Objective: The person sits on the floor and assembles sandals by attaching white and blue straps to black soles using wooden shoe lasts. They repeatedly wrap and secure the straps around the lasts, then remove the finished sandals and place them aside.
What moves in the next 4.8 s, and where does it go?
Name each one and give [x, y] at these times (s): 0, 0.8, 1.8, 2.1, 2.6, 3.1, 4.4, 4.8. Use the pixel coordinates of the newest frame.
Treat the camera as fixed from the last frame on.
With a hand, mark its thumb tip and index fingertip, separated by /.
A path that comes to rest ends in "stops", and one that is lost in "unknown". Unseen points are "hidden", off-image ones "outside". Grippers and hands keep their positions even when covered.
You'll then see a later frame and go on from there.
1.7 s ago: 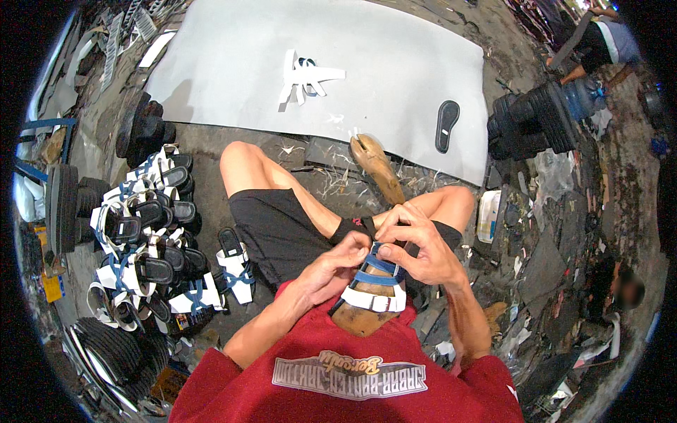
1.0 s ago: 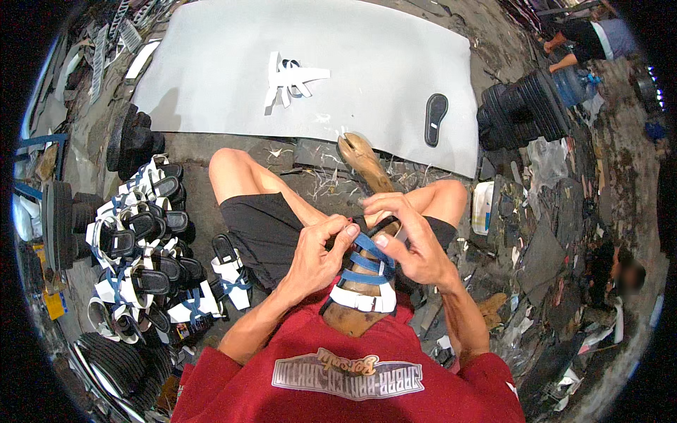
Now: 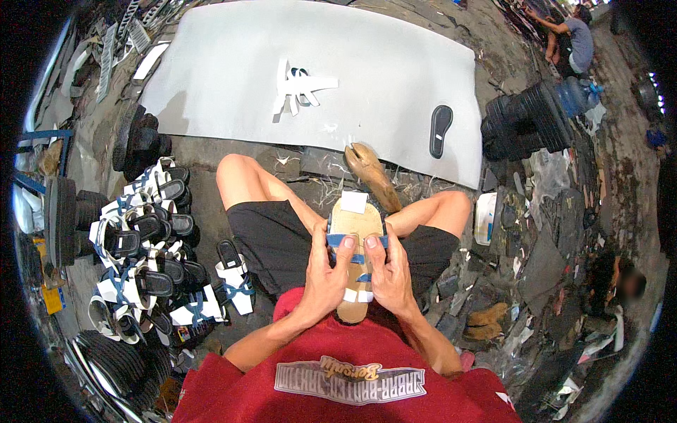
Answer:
white and blue strapped sandal: [354, 252] [373, 264] [238, 146] [239, 142] [280, 170] [136, 214] hidden hidden
wooden shoe last: [352, 310] [361, 312] [349, 265] [413, 152] [405, 151] stops
black sole: [440, 131] [440, 131] [440, 131] [440, 131] [440, 131] [440, 131] [446, 122] [288, 206]
left hand: [352, 238]/[343, 222] [368, 221]/[370, 230] [212, 158]/[256, 119] [196, 154]/[245, 102] [238, 187]/[295, 162] [178, 237]/[184, 219] [293, 209]/[291, 195] [255, 186]/[282, 177]
right hand: [369, 238]/[371, 219] [393, 216]/[380, 220] [372, 296]/[383, 242] [411, 170]/[425, 153] [361, 187]/[360, 147] [328, 212]/[318, 186] [416, 145]/[430, 140] [396, 174]/[415, 165]

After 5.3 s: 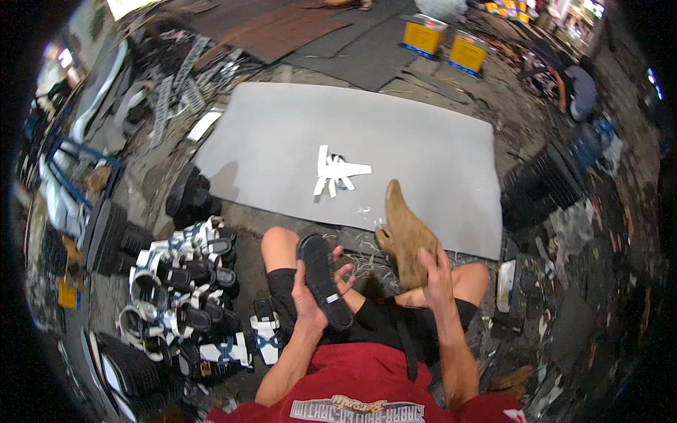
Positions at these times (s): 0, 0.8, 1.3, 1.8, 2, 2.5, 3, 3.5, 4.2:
wooden shoe last: [408, 237] [355, 279] [348, 264] [348, 273] [349, 275] [382, 358] [383, 354] [323, 308] [298, 297]
black sole: [324, 281] [322, 268] [327, 283] [305, 254] [308, 254] [361, 336] [366, 328] hidden hidden
white and blue strap upper: [337, 170] [337, 170] [337, 170] [337, 170] [337, 170] [337, 170] [337, 170] [337, 170] [358, 172]
left hand: [299, 260]/[330, 247] [343, 274]/[370, 258] [324, 243]/[353, 230] [322, 261]/[363, 241] [326, 260]/[363, 242] [387, 342]/[414, 342] [391, 357]/[379, 322] [344, 344]/[321, 318] [314, 319]/[276, 309]
right hand: [420, 251]/[420, 235] [366, 313]/[384, 273] [354, 326]/[384, 271] [356, 333]/[386, 291] [356, 335]/[387, 294] [373, 287]/[393, 291] [368, 289]/[392, 297] [329, 216]/[337, 212] [351, 169]/[350, 168]

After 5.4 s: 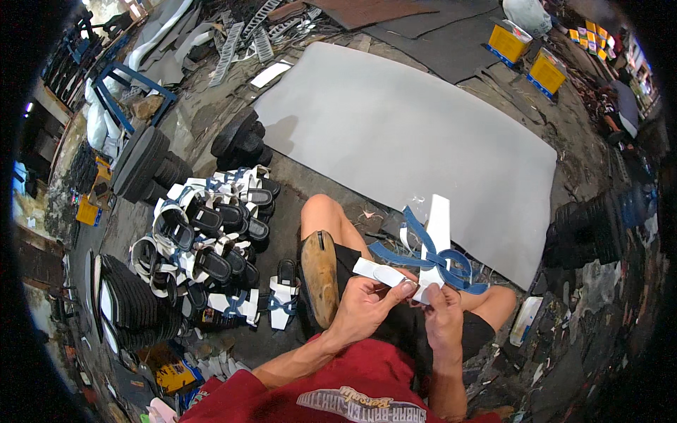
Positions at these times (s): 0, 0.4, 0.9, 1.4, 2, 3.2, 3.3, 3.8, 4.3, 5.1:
wooden shoe last: [319, 277] [319, 277] [319, 277] [319, 277] [319, 277] [360, 285] [354, 280] [336, 273] [366, 248] [409, 276]
black sole: [303, 283] hidden hidden hidden hidden [331, 268] [335, 268] [318, 273] [346, 228] [359, 235]
white and blue strap upper: [432, 259] [435, 272] [428, 285] [423, 282] [415, 275] [391, 264] [381, 271] [367, 271] [487, 321] [490, 319]
left hand: [411, 285]/[416, 278] [394, 291]/[399, 289] [381, 303]/[385, 299] [382, 291]/[381, 288] [379, 288]/[379, 284] [361, 301]/[310, 269] [358, 302]/[317, 277] [350, 310]/[329, 283] [363, 291]/[352, 251] [377, 285]/[429, 279]
right hand: [432, 286]/[419, 282] [421, 297]/[414, 292] [413, 320]/[409, 311] [406, 320]/[405, 318] [404, 310]/[402, 309] [397, 289]/[389, 286] [390, 287]/[378, 282] [380, 296]/[368, 295] [488, 341]/[504, 339] [376, 339]/[427, 300]

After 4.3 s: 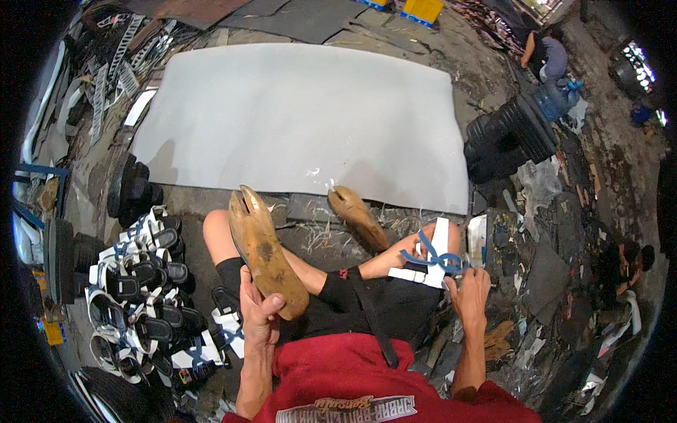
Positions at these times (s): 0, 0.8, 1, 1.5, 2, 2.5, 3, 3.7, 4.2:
wooden shoe last: [266, 254] [308, 274] [303, 283] [309, 278] [295, 249] [295, 258] [312, 258] [303, 253] [314, 260]
black sole: [235, 243] [250, 245] [254, 246] [265, 247] [281, 261] [246, 216] [276, 182] [299, 201] [313, 211]
left hand: [284, 297]/[261, 258] [281, 297]/[343, 259] [295, 299]/[339, 266] [303, 288]/[340, 253] [262, 223]/[297, 206] [274, 255]/[320, 225] [303, 272]/[303, 238] [306, 281]/[278, 249] [320, 291]/[305, 261]
right hand: [446, 280]/[462, 272] [323, 337]/[352, 280] [324, 335]/[355, 277] [327, 333]/[356, 279] [316, 314]/[343, 246] [322, 320]/[351, 258] [324, 319]/[347, 262] [414, 294]/[421, 281] [432, 279]/[435, 285]

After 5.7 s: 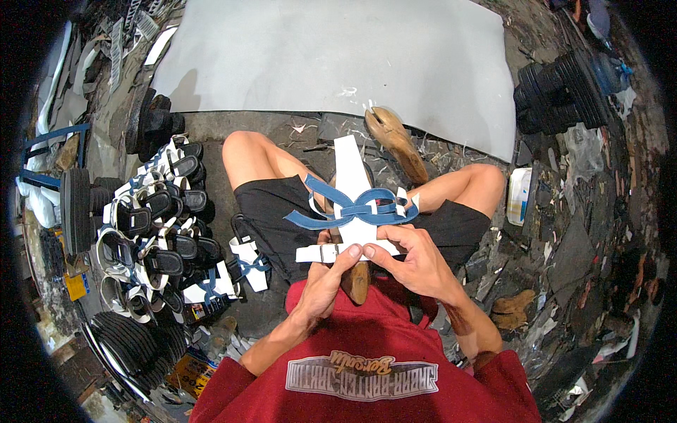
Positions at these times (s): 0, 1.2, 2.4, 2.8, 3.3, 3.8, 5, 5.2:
wooden shoe last: [357, 275] [308, 284] [349, 269] [389, 221] [393, 186] [408, 167] [406, 189] [385, 219]
black sole: hidden [331, 257] hidden hidden [360, 167] [370, 161] [361, 162] [369, 114]
white and blue strap upper: [357, 210] [270, 255] [329, 210] [375, 164] [405, 133] [417, 119] [419, 137] [366, 160]
left hand: [354, 249]/[342, 228] [251, 293]/[317, 262] [330, 249]/[327, 231] [382, 212]/[355, 186] [364, 213]/[371, 221] [357, 192]/[356, 206] [330, 211]/[348, 161] [373, 195]/[367, 176]
right hand: [368, 249]/[372, 246] [364, 308]/[366, 312] [344, 301]/[355, 236] [368, 243]/[384, 201] [409, 214]/[426, 160] [442, 205]/[453, 136] [422, 243]/[445, 167] [371, 240]/[413, 162]

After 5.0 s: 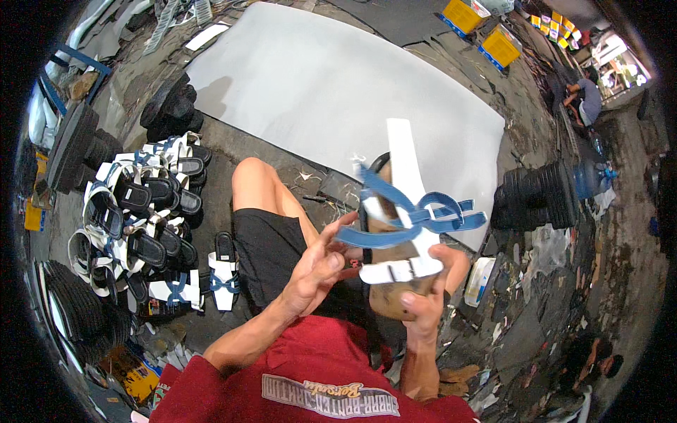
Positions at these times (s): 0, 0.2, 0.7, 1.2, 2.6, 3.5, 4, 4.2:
wooden shoe last: [396, 254] [370, 275] [360, 333] [366, 331] [365, 307] [360, 312] [343, 321] [333, 312]
black sole: [366, 224] [381, 187] hidden hidden hidden hidden [350, 272] [344, 266]
white and blue strap upper: [418, 217] [367, 223] [377, 316] [359, 322] [377, 341] [375, 343] [372, 336] [356, 321]
left hand: [338, 256]/[353, 220] [368, 253]/[360, 236] [367, 351]/[351, 279] [354, 357]/[337, 287] [360, 378]/[349, 319] [363, 377]/[351, 318] [361, 372]/[350, 319] [359, 363]/[337, 300]
right hand: [401, 297]/[429, 244] [353, 289]/[405, 234] [429, 228]/[404, 223] [426, 240]/[365, 266] [417, 268]/[406, 282] [414, 271]/[404, 285] [379, 267]/[384, 283] [415, 282]/[422, 268]

